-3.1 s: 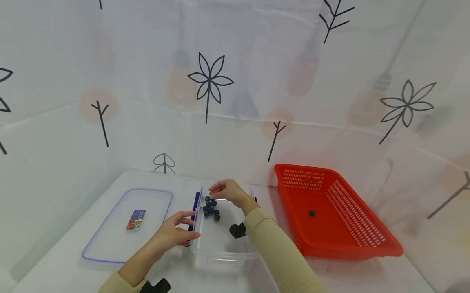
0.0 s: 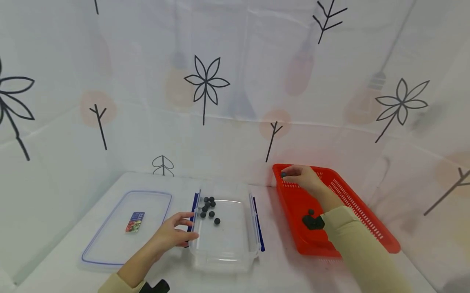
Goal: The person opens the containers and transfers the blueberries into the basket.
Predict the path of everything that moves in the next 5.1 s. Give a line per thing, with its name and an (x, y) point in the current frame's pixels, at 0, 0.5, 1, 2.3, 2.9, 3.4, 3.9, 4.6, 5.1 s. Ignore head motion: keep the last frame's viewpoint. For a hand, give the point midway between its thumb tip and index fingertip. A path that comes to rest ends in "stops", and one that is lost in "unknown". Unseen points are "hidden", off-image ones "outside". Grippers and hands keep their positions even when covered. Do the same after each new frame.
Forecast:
dark blueberry: (283, 174) (306, 187) (319, 205) hidden hidden (340, 222) stops
right hand: (291, 176) (312, 187) (327, 207) (291, 184) (264, 191) (245, 195) (227, 199) (220, 211) (225, 220)

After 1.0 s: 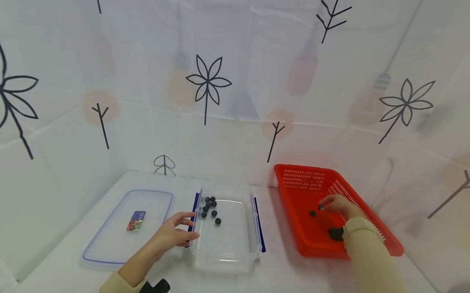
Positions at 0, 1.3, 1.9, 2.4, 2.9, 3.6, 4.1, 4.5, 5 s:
dark blueberry: (321, 207) hidden hidden (342, 224) stops
dark blueberry: (218, 221) (218, 221) (218, 221) (218, 221) (218, 221) (218, 221) (218, 221) (218, 221) (217, 208)
right hand: (329, 209) (292, 185) (265, 192) (247, 195) (228, 199) (221, 211) (225, 220) (227, 223) (225, 211)

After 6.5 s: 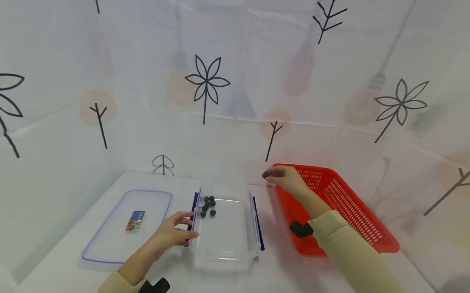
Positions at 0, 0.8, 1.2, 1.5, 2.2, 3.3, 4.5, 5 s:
dark blueberry: (265, 175) (300, 178) (316, 183) (322, 189) (321, 214) stops
right hand: (273, 176) (308, 179) (324, 184) (331, 191) (334, 201) (295, 174) (238, 178) (221, 184)

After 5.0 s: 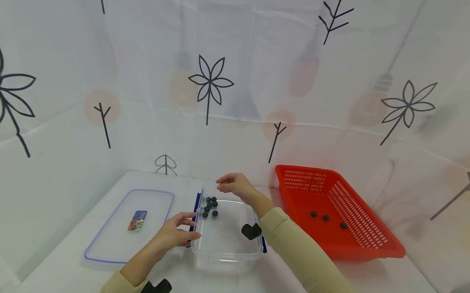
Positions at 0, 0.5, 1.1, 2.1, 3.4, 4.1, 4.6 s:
dark blueberry: (215, 213) (215, 213) (215, 212) (215, 192) (295, 176) (321, 191) (321, 210)
right hand: (224, 186) (218, 198) (223, 212) (221, 194) (302, 176) (331, 195) (336, 206)

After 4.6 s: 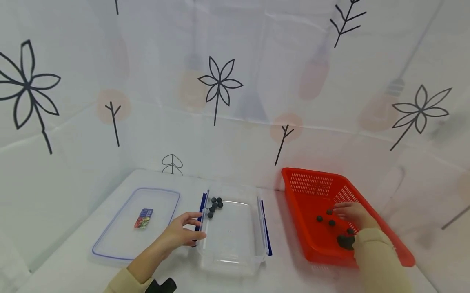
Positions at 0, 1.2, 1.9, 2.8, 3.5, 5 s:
right hand: (343, 211) (293, 183) (263, 185) (242, 186) (231, 192) (226, 211)

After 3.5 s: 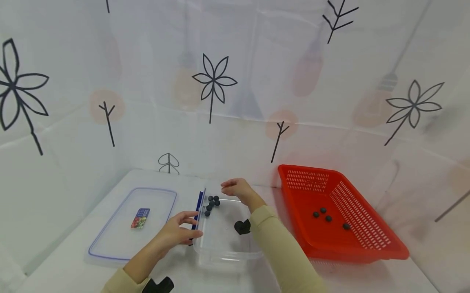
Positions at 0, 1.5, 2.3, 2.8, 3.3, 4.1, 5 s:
dark blueberry: (217, 203) (216, 203) (214, 186) (237, 177) (268, 175) (310, 183) (331, 208)
right hand: (228, 189) (223, 209) (221, 187) (244, 177) (275, 175) (318, 183) (339, 209)

